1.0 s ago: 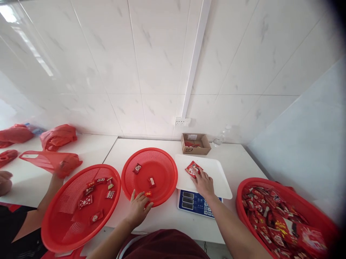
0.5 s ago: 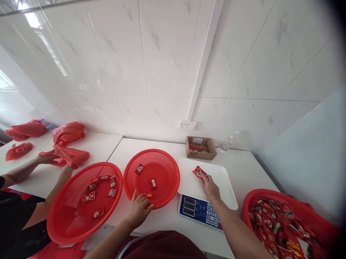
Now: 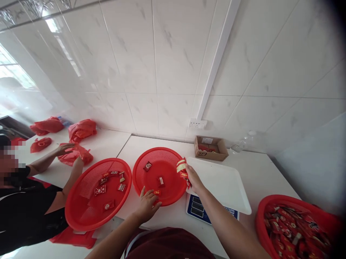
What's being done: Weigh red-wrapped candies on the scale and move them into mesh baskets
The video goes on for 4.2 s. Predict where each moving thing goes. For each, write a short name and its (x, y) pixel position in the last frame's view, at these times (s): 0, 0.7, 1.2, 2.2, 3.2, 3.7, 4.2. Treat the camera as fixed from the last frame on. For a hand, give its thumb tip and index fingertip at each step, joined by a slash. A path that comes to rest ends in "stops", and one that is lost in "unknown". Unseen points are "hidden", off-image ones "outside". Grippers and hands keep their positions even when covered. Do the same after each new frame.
red and white square snack packet: (183, 170) (155, 151) stops
round red mesh basket: (161, 176) (156, 162) (147, 149) (152, 151) stops
handful of red-wrapped candies: hidden hidden hidden hidden (295, 220) (229, 185) (219, 190)
left hand: (160, 202)/(159, 202) (159, 184)/(157, 184) (156, 164)/(153, 162) (198, 222)/(195, 209) (249, 229)/(240, 212) (232, 206)/(231, 200) (212, 184)/(204, 178)
right hand: (186, 164)/(182, 165) (215, 204)/(213, 200) outside/(283, 255) (277, 251)/(275, 237) (294, 215)/(283, 211) (242, 182)/(234, 182) (225, 187)/(220, 184)

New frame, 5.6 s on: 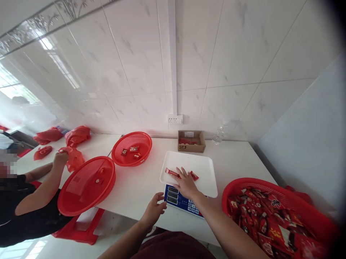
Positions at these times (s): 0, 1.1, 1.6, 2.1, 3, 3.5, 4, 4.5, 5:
small dark red candy packet: hidden hidden hidden hidden hidden hidden hidden (210, 189) (192, 175)
left hand: (169, 201)/(165, 194) (166, 201)/(164, 195) (163, 200)/(162, 194) (164, 202)/(162, 197) (184, 221)/(182, 213) (186, 234)/(183, 225) (181, 233)/(178, 225) (166, 217)/(168, 212) (154, 205)/(156, 202)
right hand: (175, 184)/(171, 175) (190, 177)/(192, 170) (186, 177)/(182, 167) (179, 179)/(178, 170) (251, 242)/(248, 227) (251, 242)/(246, 226) (252, 231)/(248, 222) (213, 191)/(213, 186) (198, 179)/(197, 173)

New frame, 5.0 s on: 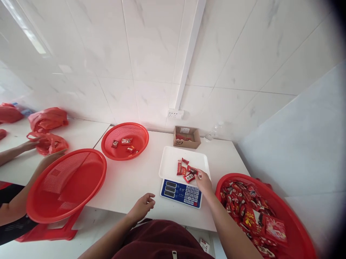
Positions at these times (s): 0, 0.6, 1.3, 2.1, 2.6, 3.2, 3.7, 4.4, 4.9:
small dark red candy packet: (193, 171) hidden hidden (188, 165) (188, 165) (188, 165) (188, 165) hidden hidden
long red candy packet with yellow lettering: hidden hidden hidden hidden hidden hidden (234, 197) (187, 172) (185, 174)
left hand: (157, 202)/(156, 198) (147, 199)/(149, 194) (151, 193)/(151, 189) (174, 178)/(176, 168) (184, 175)/(188, 168) (173, 184)/(175, 176) (171, 186)/(172, 178) (156, 191)/(157, 182) (153, 191)/(154, 182)
right hand: (196, 174)/(194, 169) (180, 170)/(185, 162) (176, 164)/(176, 161) (197, 177)/(198, 173) (247, 211)/(246, 208) (231, 208)/(227, 208) (240, 197)/(237, 192) (188, 174)/(186, 168) (201, 180)/(201, 175)

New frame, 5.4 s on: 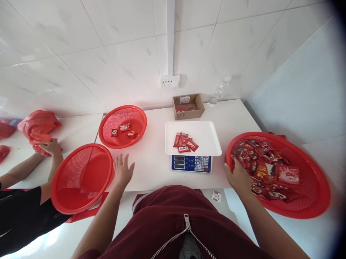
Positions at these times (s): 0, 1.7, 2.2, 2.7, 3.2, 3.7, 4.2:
round red mesh basket: (82, 178) (99, 131) (134, 130) (137, 136) stops
left hand: (132, 162)/(127, 155) (113, 149)/(116, 137) (113, 146)/(114, 138) (152, 156)/(151, 148) (189, 157)/(188, 138) (186, 148)/(187, 133) (175, 141)/(181, 132)

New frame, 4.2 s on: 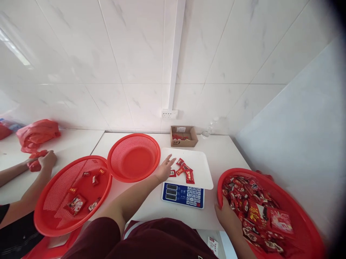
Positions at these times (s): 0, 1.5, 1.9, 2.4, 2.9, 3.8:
red candy packet with white label: (172, 173) (155, 171) (152, 172) (137, 168) (136, 170) (134, 169)
left hand: (170, 168)/(176, 159) (158, 168)/(158, 168) (158, 172)/(154, 168) (142, 163)/(140, 162) (143, 171)/(140, 167) (143, 192)/(144, 189)
right hand: (219, 202)/(222, 195) (218, 202)/(222, 196) (218, 202)/(222, 196) (218, 202)/(222, 196) (212, 197)/(220, 186) (175, 170)/(175, 166)

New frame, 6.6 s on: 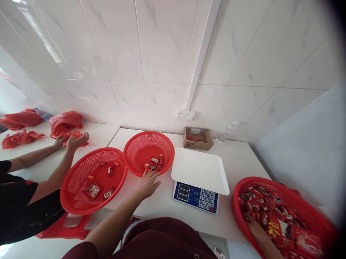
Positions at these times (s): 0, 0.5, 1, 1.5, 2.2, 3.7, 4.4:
pair of red and pink snack packets: hidden hidden hidden (251, 212) (204, 176) (198, 172) (197, 172)

